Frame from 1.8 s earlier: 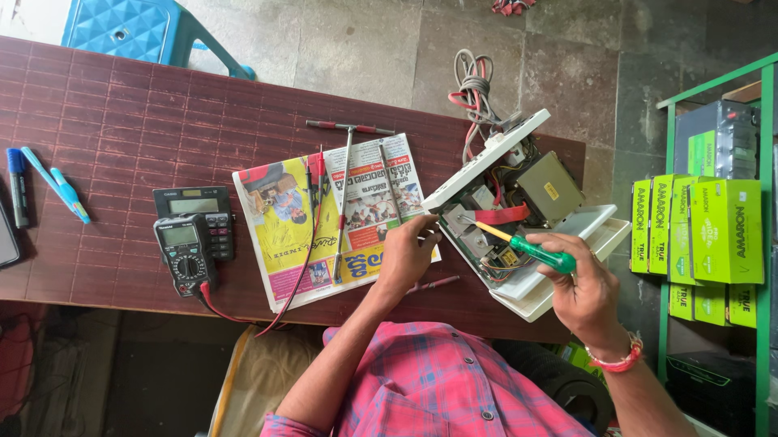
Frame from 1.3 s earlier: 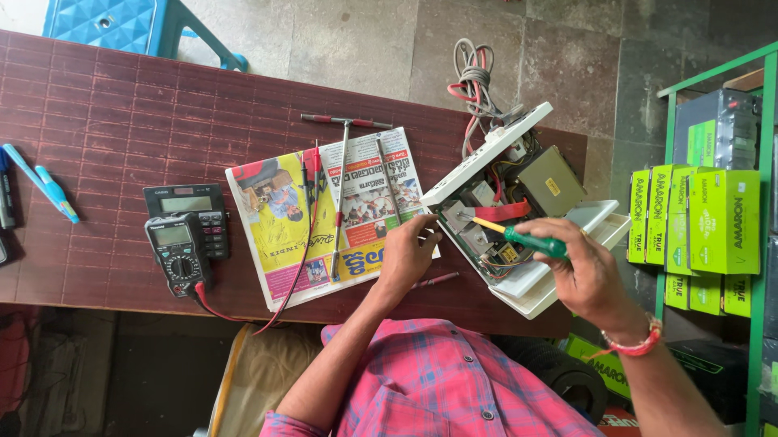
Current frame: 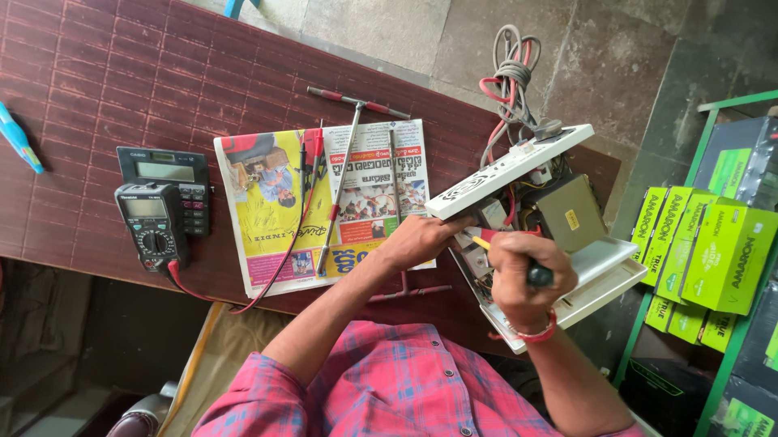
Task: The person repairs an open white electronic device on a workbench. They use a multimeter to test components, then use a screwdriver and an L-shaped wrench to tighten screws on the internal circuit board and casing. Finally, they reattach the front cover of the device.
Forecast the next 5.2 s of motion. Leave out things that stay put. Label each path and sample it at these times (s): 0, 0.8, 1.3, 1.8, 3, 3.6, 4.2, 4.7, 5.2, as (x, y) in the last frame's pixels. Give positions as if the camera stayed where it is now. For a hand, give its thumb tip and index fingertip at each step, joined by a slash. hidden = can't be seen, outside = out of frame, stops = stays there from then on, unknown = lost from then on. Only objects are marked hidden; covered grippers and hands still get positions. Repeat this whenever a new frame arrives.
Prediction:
green-handled screwdriver: (513, 260) (483, 232) (481, 239) (488, 245) (451, 314) (379, 229) (376, 229) (378, 238) (356, 240)
left hand: (452, 242)/(472, 219) (453, 239)/(476, 217) (451, 241)/(473, 222) (450, 241)/(468, 221) (444, 246)/(458, 225) (390, 245)/(387, 234) (392, 248)/(386, 234) (400, 262)/(390, 249) (352, 318)/(326, 326)
right hand: (512, 240)/(511, 237) (532, 285)/(528, 284) (511, 257)/(522, 278) (571, 261)/(528, 269) (446, 321)/(445, 300) (501, 288)/(509, 278) (584, 359)/(589, 357) (612, 383)/(615, 380) (608, 327)/(616, 322)

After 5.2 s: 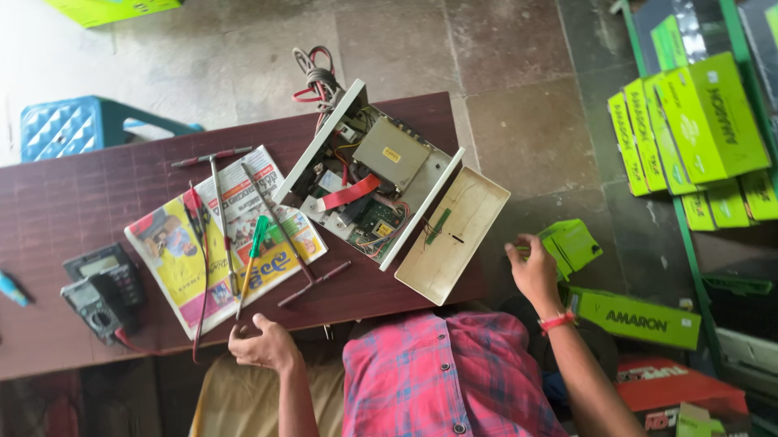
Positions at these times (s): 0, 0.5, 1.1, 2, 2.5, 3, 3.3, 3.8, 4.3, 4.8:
left hand: (256, 317)/(237, 330) (231, 335)/(263, 332) (229, 336)/(264, 334) (227, 334)/(261, 327) (227, 333)/(261, 328) (228, 335)/(260, 329) (228, 334)/(260, 328) (229, 330)/(262, 324) (227, 327)/(258, 320) (224, 330)/(254, 324)
right hand: (508, 244)/(519, 237) (499, 245)/(483, 253) (494, 255)/(492, 263) (492, 253)/(491, 266) (491, 254)/(489, 268) (490, 255)/(488, 264) (493, 256)/(491, 265) (494, 255)/(494, 264) (484, 229)/(486, 230) (414, 252)/(421, 250)

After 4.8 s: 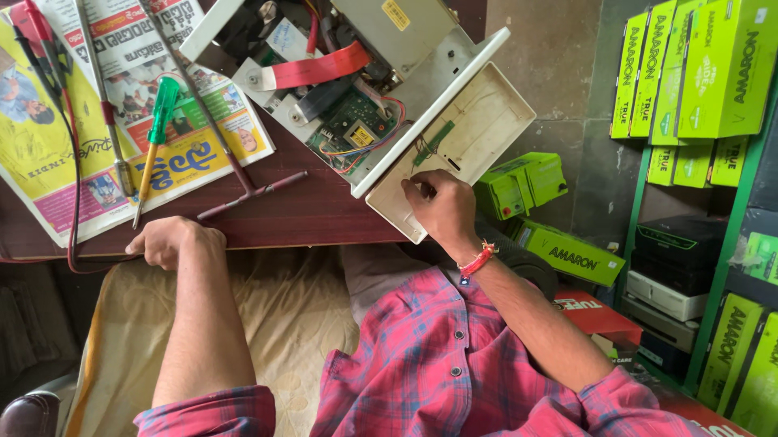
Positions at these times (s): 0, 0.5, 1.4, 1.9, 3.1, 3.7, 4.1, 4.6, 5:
left hand: (126, 252)/(173, 243) (133, 256)/(177, 248) (135, 254)/(180, 242) (133, 255)/(181, 243) (139, 249)/(177, 249) (386, 256)/(375, 252) (450, 206)/(437, 205) (445, 150)/(434, 156) (444, 157)/(442, 160)
right hand: (406, 183)/(415, 181) (410, 177)/(416, 176) (426, 132)/(422, 118) (425, 134)/(425, 122) (439, 140)/(437, 129) (436, 130)/(433, 125) (454, 119)/(451, 111) (463, 113)/(463, 110) (468, 118)/(473, 115)

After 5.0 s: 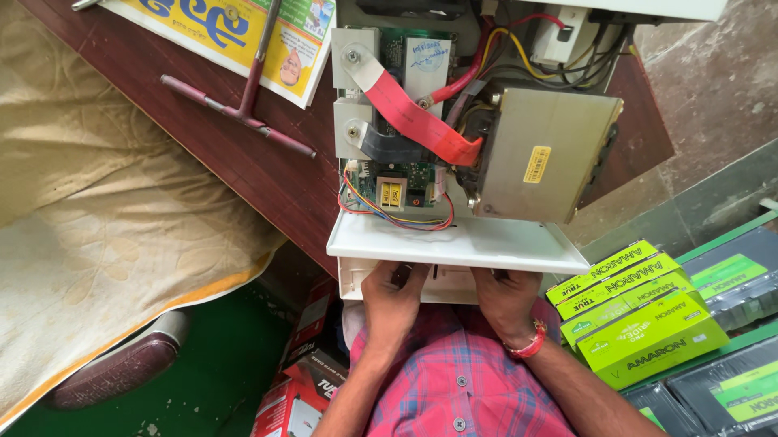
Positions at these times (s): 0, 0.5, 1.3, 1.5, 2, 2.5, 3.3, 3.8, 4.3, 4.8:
cream plastic front cover: (440, 277) (440, 277) (440, 277) (440, 277) (440, 277) (440, 277) (440, 277) (437, 287) (435, 301) (438, 307)
left hand: (423, 262)/(419, 260) (422, 265)/(422, 260) (425, 268)/(422, 260) (428, 270)/(423, 263) (433, 270)/(424, 262) (433, 273)/(422, 267) (434, 272)/(422, 264) (362, 287)/(325, 274) (348, 297)/(343, 277) (346, 306)/(340, 279)
right hand: (475, 253)/(481, 257) (477, 260)/(481, 256) (475, 258)/(483, 260) (477, 259)/(483, 261) (474, 262)/(480, 260) (472, 265)/(477, 261) (475, 265)/(481, 262) (478, 262)/(483, 254) (527, 269)/(539, 257) (538, 287)/(548, 254)

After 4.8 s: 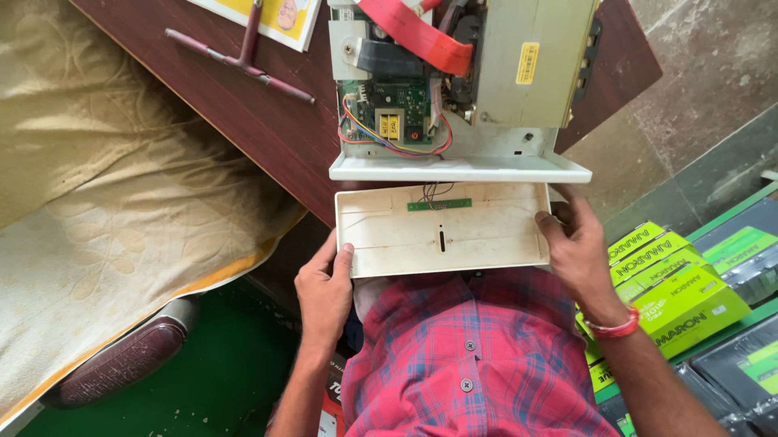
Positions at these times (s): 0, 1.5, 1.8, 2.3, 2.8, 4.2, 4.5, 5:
cream plastic front cover: (441, 229) (434, 236) (432, 237) (432, 240) (421, 240) stops
left hand: (347, 246)/(340, 223) (388, 295)/(387, 251) (386, 297)/(386, 258) (383, 298)/(382, 259) (362, 288)/(365, 246) stops
right hand: (542, 216)/(550, 184) (532, 227)/(527, 194) (530, 228)/(525, 193) (528, 232)/(524, 198) (513, 212)/(518, 193) (445, 202)/(441, 208) (458, 200)/(454, 209) (457, 212)/(452, 212)

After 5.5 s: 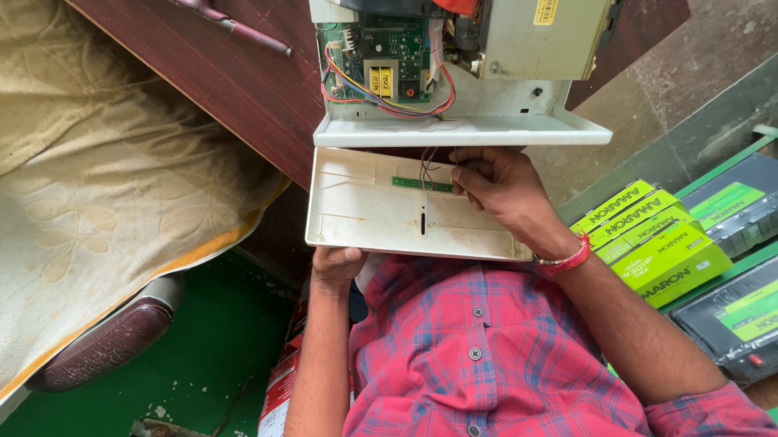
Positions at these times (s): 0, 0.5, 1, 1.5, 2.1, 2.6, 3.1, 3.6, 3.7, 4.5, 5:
cream plastic front cover: (419, 205) (421, 205) (420, 204) (419, 204) (417, 202) (418, 198) (423, 189) (426, 183) (427, 181) (432, 170) (432, 171)
left hand: (356, 252)/(358, 202) (355, 252)/(359, 201) (355, 250)/(359, 201) (353, 249)/(358, 200) (351, 248)/(358, 200) (352, 245)/(358, 197) (355, 243)/(351, 187) (326, 207)/(364, 188) (332, 205)/(366, 194) (352, 208)/(369, 229) (326, 198)/(297, 190)
right hand: (455, 173)/(451, 166) (446, 174)/(441, 171) (452, 176)/(448, 179) (462, 180)/(457, 181) (456, 187)/(453, 193) (478, 182)/(470, 175) (546, 165)/(552, 155) (537, 174)/(535, 158) (539, 167)/(537, 148) (554, 140)/(545, 129) (546, 148)/(534, 138)

